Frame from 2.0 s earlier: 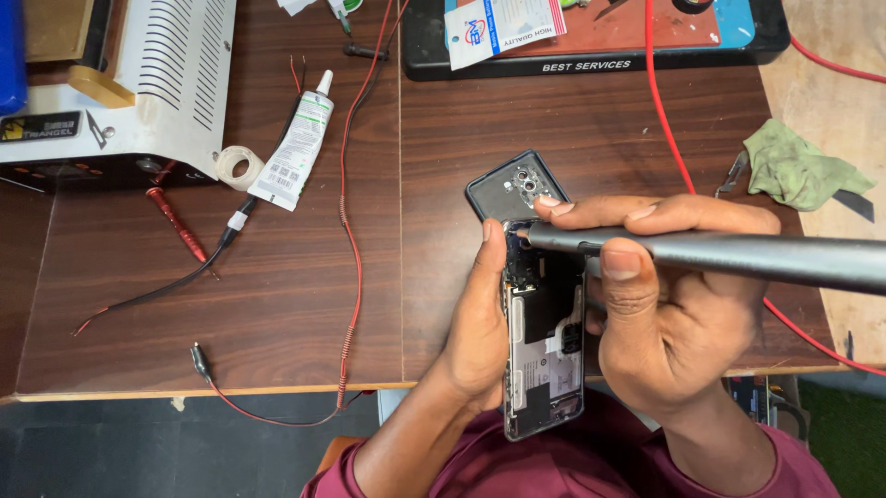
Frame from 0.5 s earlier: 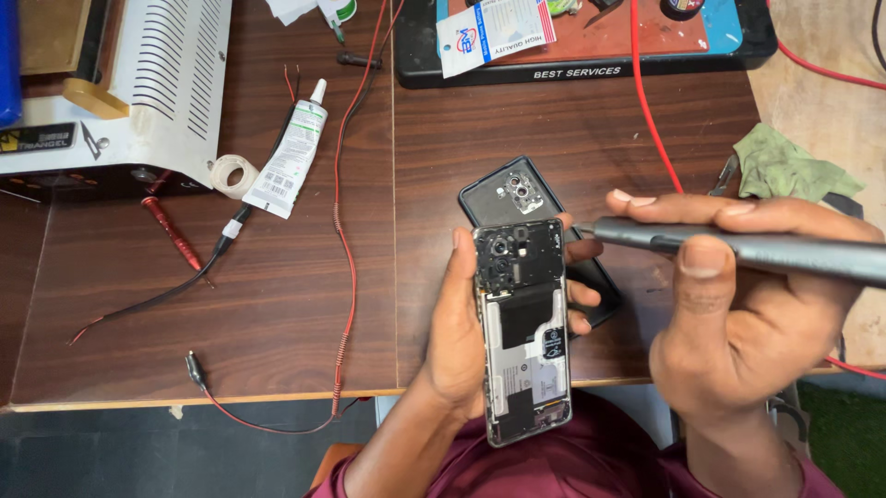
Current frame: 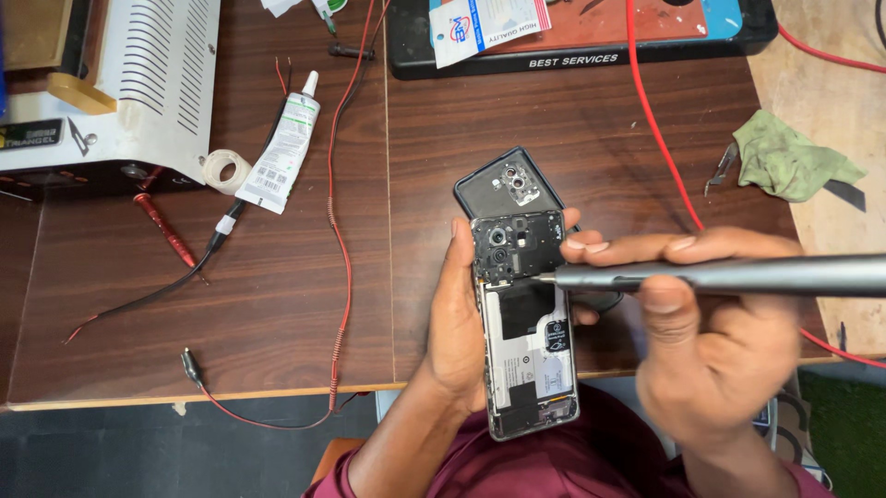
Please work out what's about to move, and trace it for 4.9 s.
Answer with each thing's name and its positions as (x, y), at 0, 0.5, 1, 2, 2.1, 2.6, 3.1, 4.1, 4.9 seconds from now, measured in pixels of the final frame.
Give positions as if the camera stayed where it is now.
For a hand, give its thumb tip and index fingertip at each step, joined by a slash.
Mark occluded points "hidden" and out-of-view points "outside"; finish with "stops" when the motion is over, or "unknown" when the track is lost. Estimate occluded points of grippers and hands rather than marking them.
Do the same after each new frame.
opened smartphone with exposed battery: (526, 326) (528, 327) (522, 326) (530, 336) (528, 335) (527, 334) (529, 334) (508, 279) (502, 304)
silver electric screwdriver: (734, 277) (752, 290) (623, 209) (611, 210) stops
black motherboard cover with graphite flap: (519, 248) (522, 247) (513, 249) (516, 254) (516, 253) (514, 252) (513, 245) (681, 170) (601, 288)
left hand: (448, 217)/(572, 213) (451, 218)/(579, 214) (441, 220)/(566, 215) (465, 225)/(552, 235) (466, 227)/(548, 239) (465, 225)/(546, 240) (458, 221)/(547, 220) (433, 182)/(543, 173) (392, 199)/(554, 187)
right hand: (661, 278)/(695, 255) (685, 277)/(720, 258) (625, 227)/(630, 183) (541, 278)/(534, 220) (541, 276)/(534, 221) (546, 276)/(528, 219) (552, 265)/(530, 217) (724, 175)/(702, 178) (599, 239)/(596, 232)

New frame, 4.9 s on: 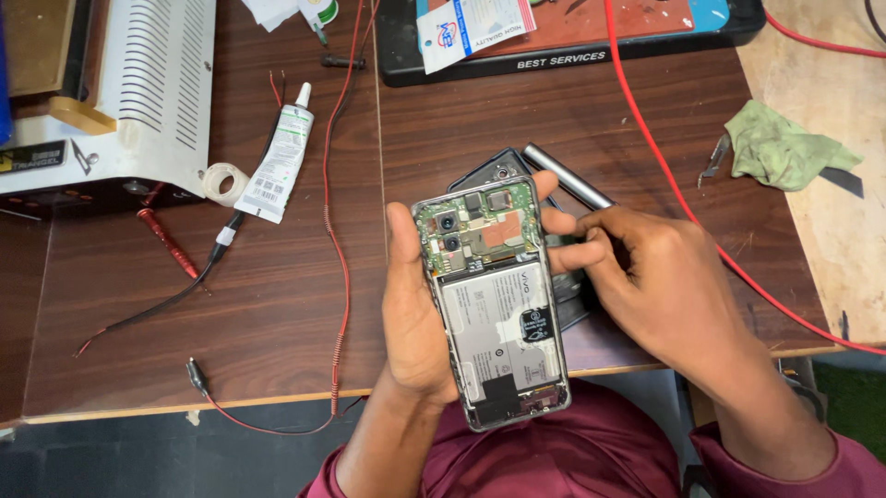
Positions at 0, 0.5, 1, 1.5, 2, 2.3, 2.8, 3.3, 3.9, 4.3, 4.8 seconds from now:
opened smartphone with exposed battery: (494, 303) (511, 313) (521, 323) (526, 336) (531, 344) (530, 343) (531, 345) (533, 344) (537, 346) stops
left hand: (383, 204)/(541, 185) (413, 216)/(555, 199) (425, 225)/(564, 212) (433, 238)/(574, 226) (440, 246)/(578, 234) (439, 245)/(578, 237) (440, 245)/(578, 237) (441, 246)/(577, 238) (454, 256)/(578, 248) (454, 255)/(586, 246) (459, 253)/(594, 246)
right hand: (592, 236)/(590, 228) (651, 236)/(645, 227) (637, 250)/(632, 240) (645, 247)/(639, 244) (644, 252)/(636, 241) (640, 253)/(633, 244) (639, 256)/(633, 247) (605, 304)/(610, 279) (579, 318)/(582, 298) (577, 314)/(581, 299) (581, 315)/(586, 295)

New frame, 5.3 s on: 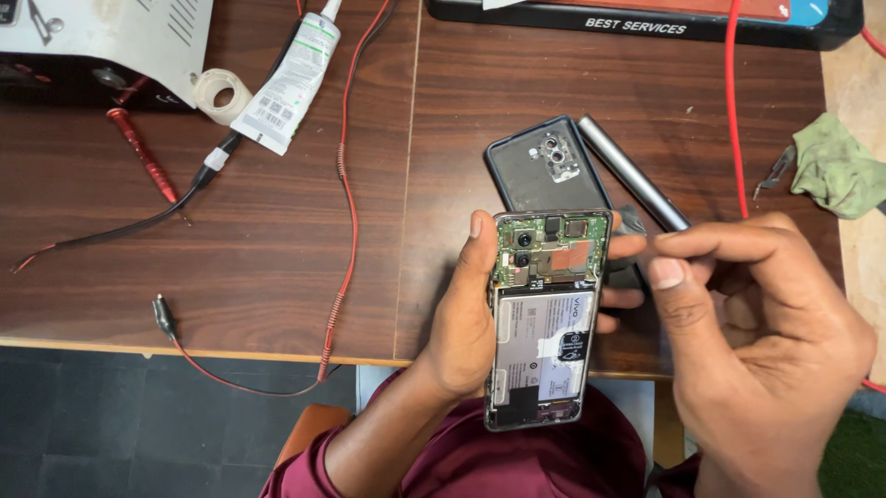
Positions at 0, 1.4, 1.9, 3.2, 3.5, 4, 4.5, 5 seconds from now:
opened smartphone with exposed battery: (544, 322) (545, 320) (544, 320) (540, 319) (542, 321) (539, 324) (544, 316) (540, 303)
left hand: (470, 204)/(611, 215) (478, 209)/(609, 231) (474, 206)/(613, 235) (479, 215)/(576, 229) (481, 218)/(580, 235) (475, 220)/(580, 237) (451, 214)/(585, 239) (428, 202)/(588, 202)
right hand: (650, 261)/(662, 248) (583, 288)/(613, 273) (604, 298)/(645, 261) (548, 275)/(588, 264) (546, 281)/(575, 268) (549, 287)/(587, 240) (583, 302)/(636, 259) (678, 298)/(734, 285)

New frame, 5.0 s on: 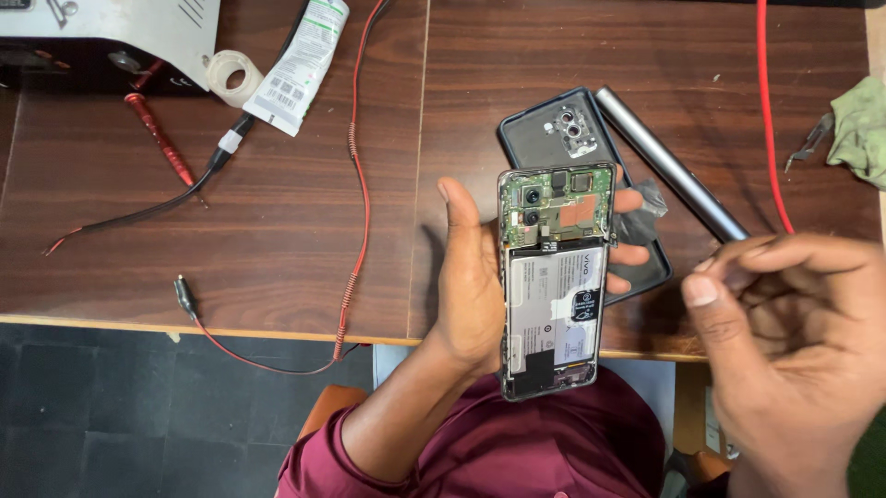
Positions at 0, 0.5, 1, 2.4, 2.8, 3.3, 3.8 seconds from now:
opened smartphone with exposed battery: (554, 282) (556, 282) (557, 280) (585, 308) (513, 317) (512, 289) (547, 291)
left hand: (439, 180)/(605, 179) (438, 179)/(605, 176) (442, 180)/(609, 187) (458, 196)/(597, 138) (400, 256)/(535, 188) (414, 217)/(554, 163) (458, 212)/(594, 176)
right hand: (698, 276)/(759, 261) (630, 318)/(652, 298) (625, 314)/(639, 298) (631, 352)/(649, 279) (597, 348)/(615, 289) (592, 359)/(602, 292) (722, 271)/(728, 258)

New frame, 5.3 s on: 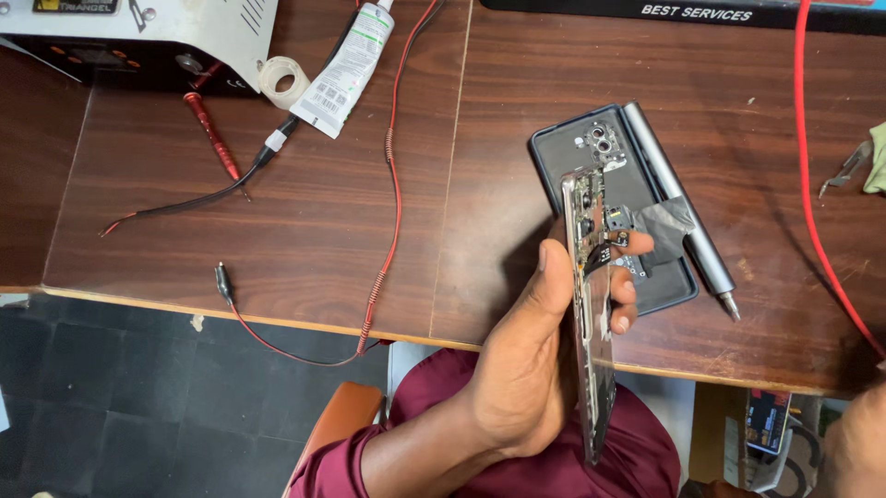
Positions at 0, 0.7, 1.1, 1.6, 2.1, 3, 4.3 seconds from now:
opened smartphone with exposed battery: (590, 311) (609, 322) (631, 339) (641, 348) (648, 352) (643, 352) (619, 308)
left hand: (539, 242)/(621, 218) (536, 241)/(643, 238) (542, 247)/(679, 274) (547, 267)/(687, 286) (540, 257)/(697, 297) (606, 272)/(669, 223) (518, 209)/(663, 231)
right hand: outside/(858, 348) outside/(860, 325) (876, 312)/(849, 298) (874, 308)/(847, 295) (877, 299)/(842, 290) (879, 297)/(836, 290) (876, 295)/(835, 284)

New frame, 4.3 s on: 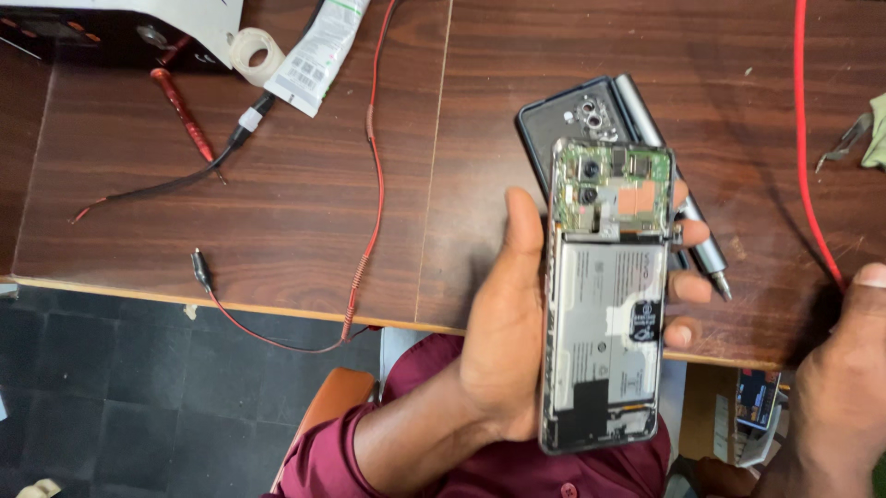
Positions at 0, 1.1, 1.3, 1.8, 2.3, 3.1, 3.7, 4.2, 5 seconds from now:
opened smartphone with exposed battery: (609, 293) (592, 246) (594, 245) (568, 232) (569, 187) (560, 178) (565, 178) (559, 175) (555, 172)
silver electric screwdriver: (677, 192) (677, 192) (677, 192) (694, 174) (713, 175) outside (850, 373) (834, 381) (855, 353)
left hand: (507, 192)/(655, 215) (489, 151)/(658, 172) (489, 151)/(653, 171) (491, 139)/(619, 121) (475, 117)/(623, 100) (475, 126)/(606, 120) (478, 132)/(602, 122) (496, 141)/(606, 123) (463, 130)/(620, 118)
right hand: (871, 276)/(830, 265) (872, 274)/(880, 266) (881, 272)/outside (688, 204)/(702, 170) (692, 197)/(723, 160) outside (807, 391)/(876, 345) (738, 324)/(757, 338) (759, 304)/(790, 308)

